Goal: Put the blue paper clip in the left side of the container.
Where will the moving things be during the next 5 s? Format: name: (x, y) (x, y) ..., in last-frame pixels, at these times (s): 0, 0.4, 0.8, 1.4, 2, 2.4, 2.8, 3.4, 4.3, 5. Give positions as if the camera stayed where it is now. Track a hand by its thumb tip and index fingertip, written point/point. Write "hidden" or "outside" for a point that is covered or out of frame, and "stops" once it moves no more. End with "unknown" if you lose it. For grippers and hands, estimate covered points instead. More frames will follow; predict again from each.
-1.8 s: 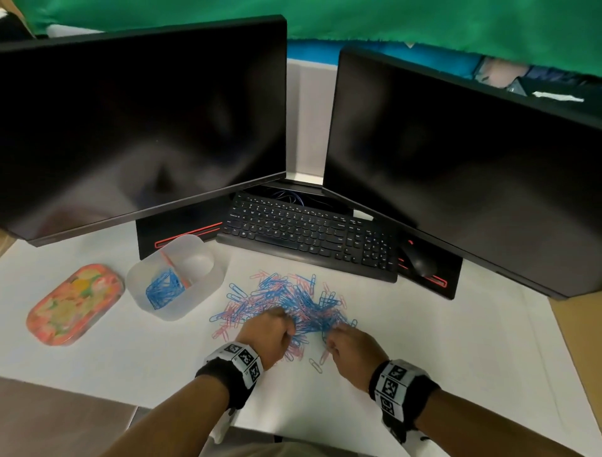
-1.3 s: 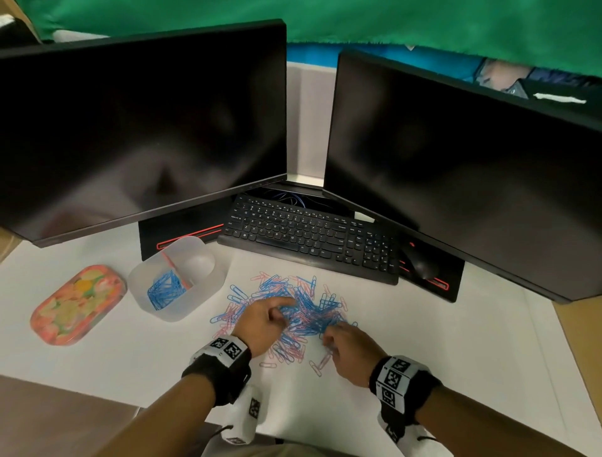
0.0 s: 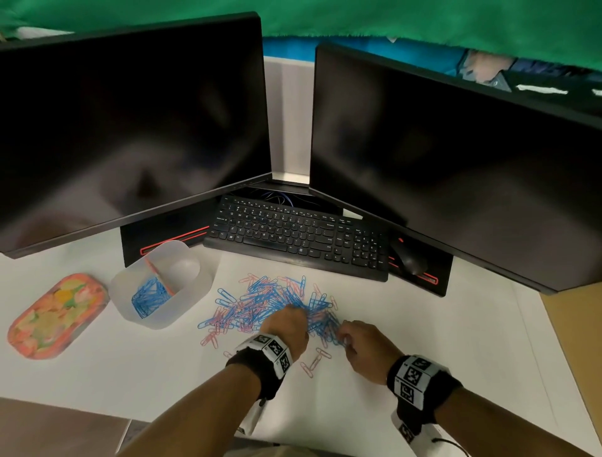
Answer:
bunch of blue paper clips: hidden (368, 326) hidden hidden (318, 276) hidden hidden hidden hidden hidden
bunch of blue paper clips: hidden hidden hidden (244, 312) (173, 306) (120, 288) hidden hidden hidden hidden
left hand: (302, 326)/(302, 320) (300, 327)/(303, 317) (291, 323)/(300, 325) (242, 315)/(248, 312) (180, 294)/(179, 297) (114, 256)/(130, 272) (103, 256)/(111, 261) (203, 315)/(212, 314) (213, 333)/(218, 326) (207, 326)/(220, 316)
right hand: (347, 341)/(339, 336) (363, 315)/(357, 323) (338, 294)/(331, 294) (322, 305)/(321, 299) (301, 290)/(314, 288) (204, 266)/(214, 267) (137, 278)/(138, 283) (297, 295)/(287, 301) (345, 331)/(347, 326) (345, 328)/(344, 314)

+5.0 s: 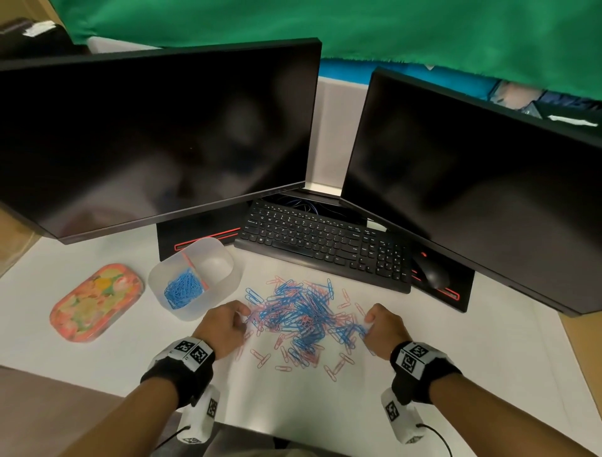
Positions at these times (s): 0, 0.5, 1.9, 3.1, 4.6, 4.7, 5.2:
bunch of blue paper clips: hidden hidden (284, 311) (206, 286) hidden hidden hidden
bunch of blue paper clips: (364, 330) hidden (363, 339) (282, 298) hidden hidden hidden
left hand: (238, 322)/(250, 314) (241, 314)/(240, 316) (297, 316)/(294, 320) (205, 290)/(218, 279) (297, 359)/(314, 352) (297, 356)/(305, 354) (298, 343)/(301, 344)
right hand: (369, 336)/(368, 322) (376, 333)/(366, 313) (369, 341)/(369, 335) (273, 291)/(262, 291) (361, 341)/(356, 340) (364, 342)/(360, 338) (344, 328)/(339, 330)

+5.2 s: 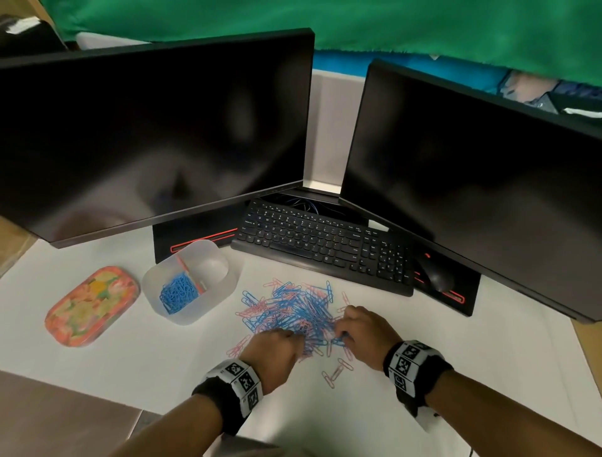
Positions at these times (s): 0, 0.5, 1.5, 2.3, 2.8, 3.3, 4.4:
bunch of blue paper clips: hidden hidden (284, 328) (268, 319) (272, 320) (267, 321) (176, 312)
bunch of blue paper clips: hidden hidden hidden hidden (365, 324) (348, 359) (237, 294)
left hand: (295, 349)/(298, 350) (286, 336)/(292, 338) (292, 332)/(292, 335) (286, 329)/(289, 319) (270, 323)/(277, 319) (274, 296)/(276, 316) (180, 291)/(188, 293)
right hand: (343, 333)/(338, 335) (350, 333)/(336, 325) (337, 339)/(334, 333) (344, 313)/(339, 316) (354, 333)/(355, 335) (359, 354)/(352, 355) (230, 287)/(224, 286)

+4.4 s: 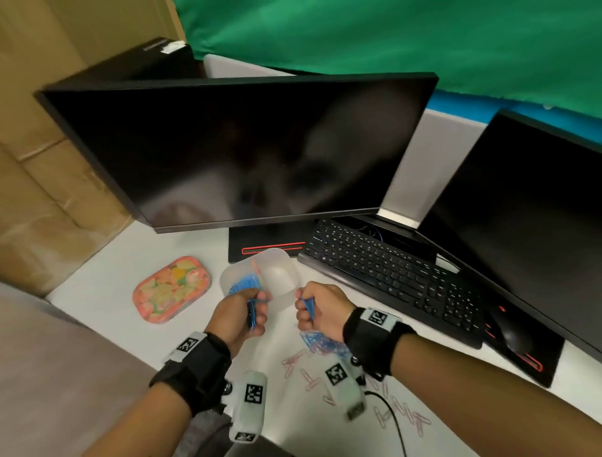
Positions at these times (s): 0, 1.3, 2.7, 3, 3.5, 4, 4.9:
left hand: (258, 294)/(266, 298) (304, 337)/(315, 332) (300, 329)/(316, 328) (309, 323)/(321, 328) (300, 320)/(312, 327) (308, 340)/(307, 342) (295, 314)/(303, 317)
right hand: (303, 300)/(299, 298) (430, 375)/(417, 374) (427, 386)/(414, 368) (419, 369)/(410, 361) (379, 347)/(377, 355) (384, 324)/(382, 325) (383, 319)/(394, 328)

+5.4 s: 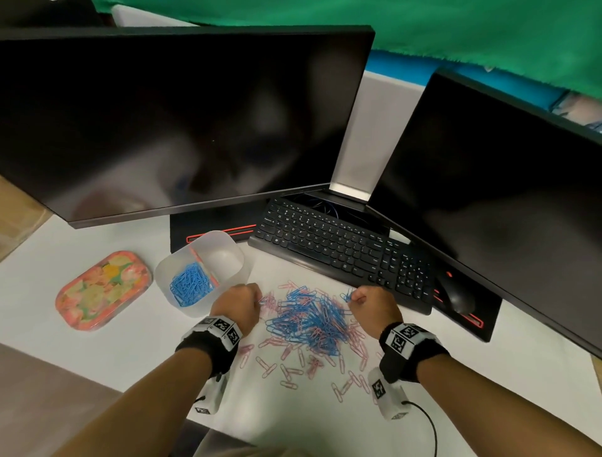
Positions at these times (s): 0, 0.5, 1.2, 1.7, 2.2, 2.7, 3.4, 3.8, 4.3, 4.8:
bunch of blue paper clips: (349, 297) (338, 277) (244, 268) hidden hidden hidden hidden hidden hidden hidden
bunch of blue paper clips: hidden (262, 297) (161, 266) hidden hidden hidden hidden hidden hidden hidden
left hand: (257, 299)/(259, 294) (256, 306)/(259, 305) (180, 266)/(184, 266) (162, 275)/(169, 264) (226, 285)/(237, 286) (257, 304)/(264, 290) (264, 298)/(264, 296) (318, 352)/(320, 356) (311, 322)/(324, 312) (310, 320)/(316, 314)
right hand: (351, 302)/(349, 304) (337, 288)/(337, 291) (254, 269)/(256, 284) (189, 267)/(192, 274) (290, 276)/(279, 275) (363, 340)/(356, 328) (337, 313)/(340, 312) (364, 323)/(354, 317) (361, 335)/(348, 322) (353, 310)/(358, 309)

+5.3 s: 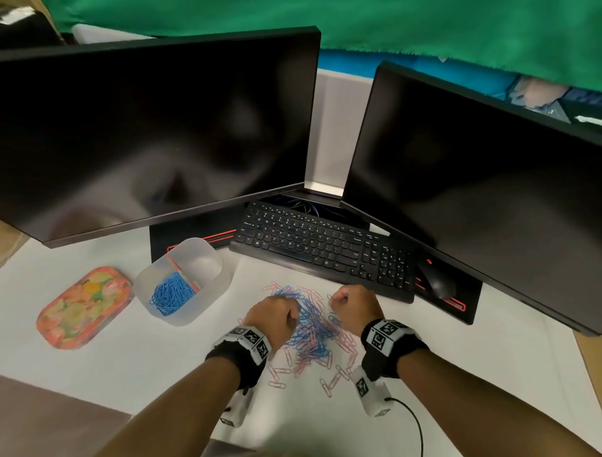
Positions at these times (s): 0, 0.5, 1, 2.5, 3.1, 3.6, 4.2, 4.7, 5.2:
bunch of blue paper clips: (345, 307) (356, 307) (279, 310) hidden hidden hidden hidden hidden hidden
bunch of blue paper clips: hidden (275, 297) (208, 302) hidden hidden hidden hidden hidden hidden
bunch of blue paper clips: hidden hidden hidden hidden hidden (335, 335) (320, 344) (325, 337) (332, 329)
bunch of blue paper clips: hidden hidden hidden hidden hidden (267, 305) hidden hidden (269, 321)
left hand: (291, 317)/(296, 321) (268, 301)/(284, 291) (213, 283)/(218, 294) (284, 339)/(290, 335) (281, 332)/(285, 337) (259, 315)/(268, 309) (264, 315)/(270, 323) (278, 339)/(283, 339) (273, 326)/(278, 319)
right hand: (336, 300)/(332, 308) (355, 300)/(348, 296) (263, 301)/(261, 304) (323, 354)/(319, 348) (340, 343)/(330, 341) (342, 332)/(335, 332) (323, 346)/(314, 343) (329, 332)/(316, 331) (329, 318)/(323, 324)

